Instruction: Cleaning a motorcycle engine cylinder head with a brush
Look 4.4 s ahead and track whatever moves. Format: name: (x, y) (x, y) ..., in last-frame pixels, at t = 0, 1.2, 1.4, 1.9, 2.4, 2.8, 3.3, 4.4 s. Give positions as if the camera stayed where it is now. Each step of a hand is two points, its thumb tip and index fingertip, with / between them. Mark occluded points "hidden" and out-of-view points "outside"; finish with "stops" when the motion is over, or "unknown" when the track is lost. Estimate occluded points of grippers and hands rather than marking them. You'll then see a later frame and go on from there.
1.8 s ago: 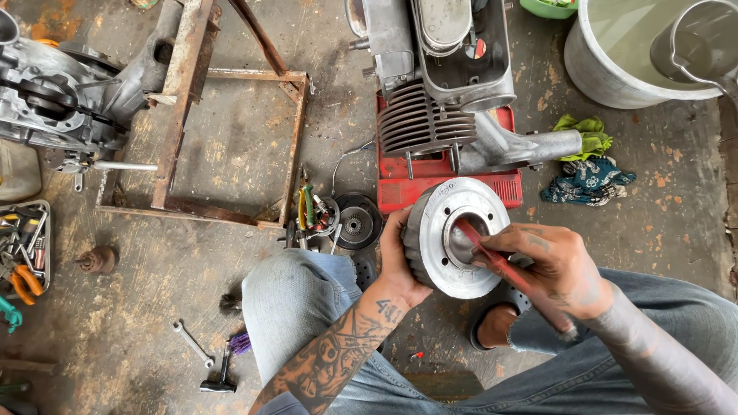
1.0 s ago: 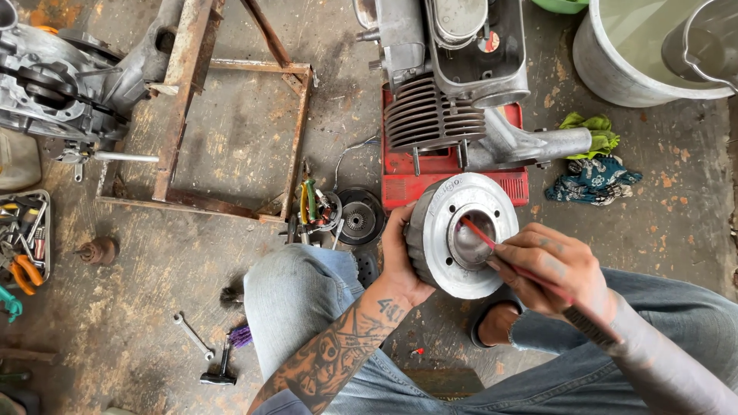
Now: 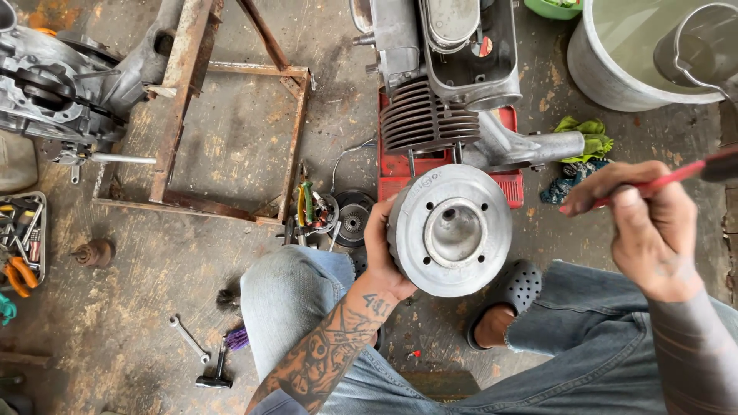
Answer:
round silver cylinder head: (451, 231) (431, 218) (431, 220) (427, 217) (432, 221) (428, 207) (433, 214) (478, 268)
red-handled brush: (657, 184) (518, 232) (536, 215) (523, 230) (575, 194) (590, 156) (527, 156) (549, 226)
left hand: (392, 202)/(428, 192) (370, 198)/(404, 183) (369, 198)/(402, 186) (367, 196)/(403, 182) (365, 200)/(406, 185) (356, 181)/(401, 158) (358, 202)/(402, 176) (417, 216)/(462, 214)
right hand: (620, 192)/(607, 187) (497, 251)/(510, 228) (515, 232)/(531, 214) (503, 249)/(514, 232) (558, 210)/(577, 189) (569, 172)/(606, 152) (501, 169)/(533, 144) (521, 232)/(550, 221)

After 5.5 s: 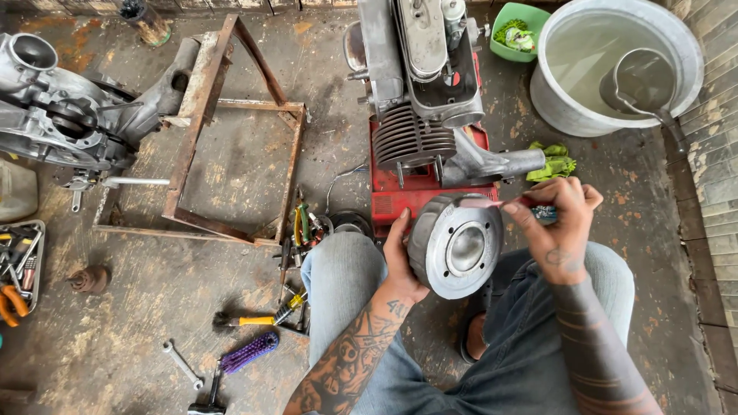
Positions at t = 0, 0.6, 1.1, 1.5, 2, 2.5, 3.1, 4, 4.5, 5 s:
red-handled brush: (521, 202) (517, 205) (501, 212) (512, 205) (527, 209) (479, 245) (498, 225) (528, 200) (497, 221) (522, 203)
right hand: (502, 205)/(527, 199) (492, 209)/(522, 203) (476, 219)/(503, 209) (491, 210)/(515, 204) (513, 213)/(515, 207) (469, 263)/(460, 207) (484, 243)/(488, 206) (509, 201)/(525, 194) (476, 229)/(495, 218) (503, 205)/(519, 200)

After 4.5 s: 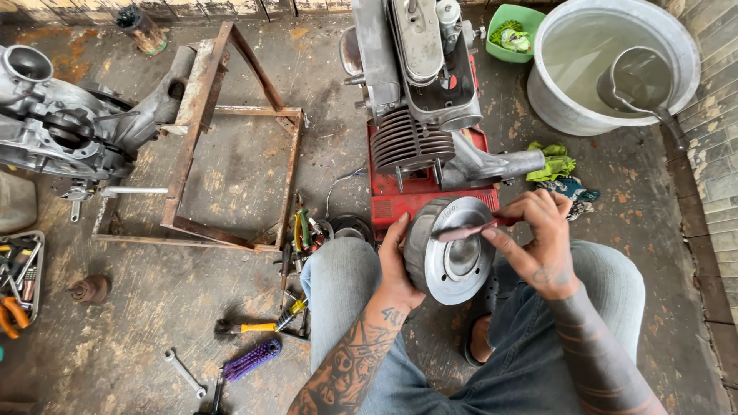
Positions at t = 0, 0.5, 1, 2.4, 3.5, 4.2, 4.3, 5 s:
red-handled brush: (499, 222) (525, 204) (506, 230) (535, 223) (519, 220) (519, 212) stops
left hand: (409, 211)/(438, 214) (409, 211)/(437, 214) (405, 214)/(440, 216) (395, 224)/(431, 222) (410, 225)/(442, 218) (414, 215)/(436, 220) stops
right hand: (478, 231)/(497, 219) (505, 205)/(522, 200) (487, 246)/(502, 224) (519, 234)/(534, 219) (497, 227)/(517, 215) (499, 213)/(515, 207) stops

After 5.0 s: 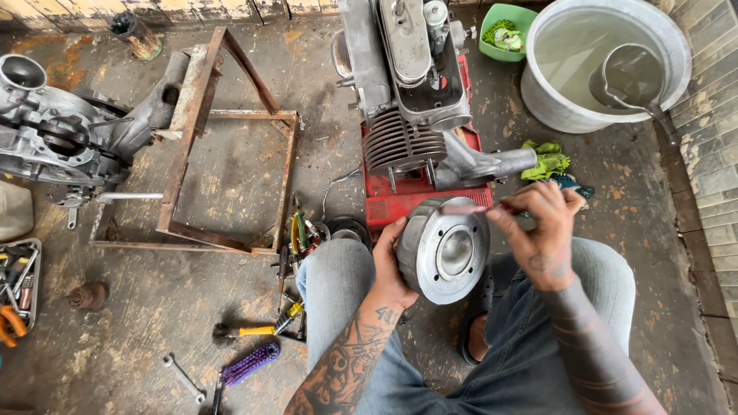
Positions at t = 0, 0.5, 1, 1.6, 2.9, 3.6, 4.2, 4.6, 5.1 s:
red-handled brush: (507, 209) (478, 234) (502, 214) (504, 211) (472, 237) (511, 202) (474, 231) (471, 237) (489, 217)
right hand: (485, 212)/(502, 207) (458, 246)/(472, 229) (482, 219)/(502, 213) (484, 216)/(503, 209) (450, 249)/(466, 232) (482, 209)/(500, 205) (454, 244)/(470, 229) (447, 251)/(465, 231) (470, 223)/(486, 214)

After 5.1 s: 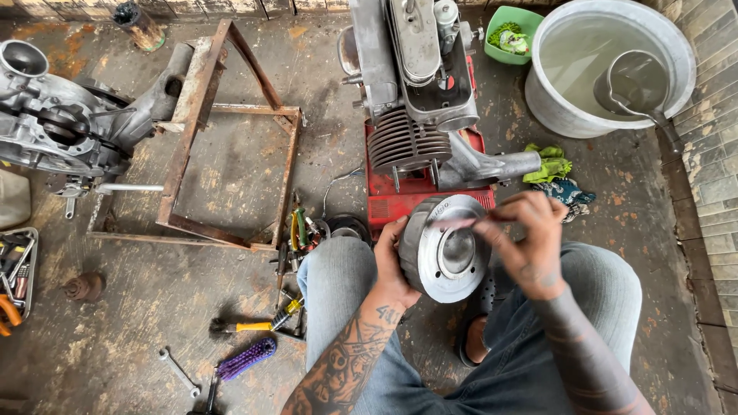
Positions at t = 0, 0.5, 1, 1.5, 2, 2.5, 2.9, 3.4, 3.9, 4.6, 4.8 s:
red-handled brush: (492, 219) (513, 203) (507, 208) (481, 225) (468, 233) (495, 204) (492, 206) (486, 210) (453, 242) (487, 208) (467, 227)
left hand: (407, 212)/(428, 219) (406, 210)/(430, 220) (405, 211)/(428, 217) (404, 209)/(427, 216) (402, 208)/(427, 214) (395, 218)/(432, 210) (394, 219)/(428, 210) (396, 210)/(417, 219) (389, 218)/(418, 209) (388, 219)/(416, 212) (396, 211)/(415, 215)
right hand: (473, 225)/(490, 216) (492, 207)/(509, 207) (484, 210)/(504, 209) (456, 234)/(478, 224) (447, 246)/(466, 234) (478, 216)/(496, 209) (472, 214)/(486, 208) (465, 221)/(482, 214) (436, 256)/(450, 239) (466, 221)/(487, 211) (447, 241)/(469, 228)

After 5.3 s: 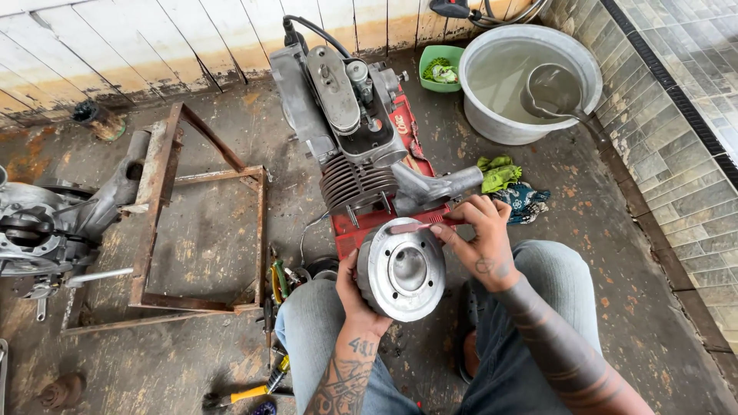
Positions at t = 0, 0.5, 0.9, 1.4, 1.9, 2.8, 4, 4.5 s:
round silver cylinder head: (401, 269) (400, 269) (401, 269) (402, 267) (402, 269) (390, 263) (350, 257) (365, 244)
red-handled brush: (445, 221) (427, 249) (425, 254) (427, 249) (453, 222) (427, 263) (425, 253) (430, 232)
left hand: (354, 249)/(372, 247) (352, 248)/(377, 245) (355, 248)/(377, 246) (355, 246)/(379, 243) (361, 243)/(383, 244) (335, 245)/(370, 238) (294, 249)/(319, 241) (308, 239)/(330, 236)
right hand: (431, 230)/(447, 222) (413, 261)/(429, 246) (406, 270)/(424, 255) (411, 262)/(428, 248) (434, 228)/(451, 223) (411, 275)/(425, 261) (408, 266)/(425, 255) (418, 237)/(423, 233)

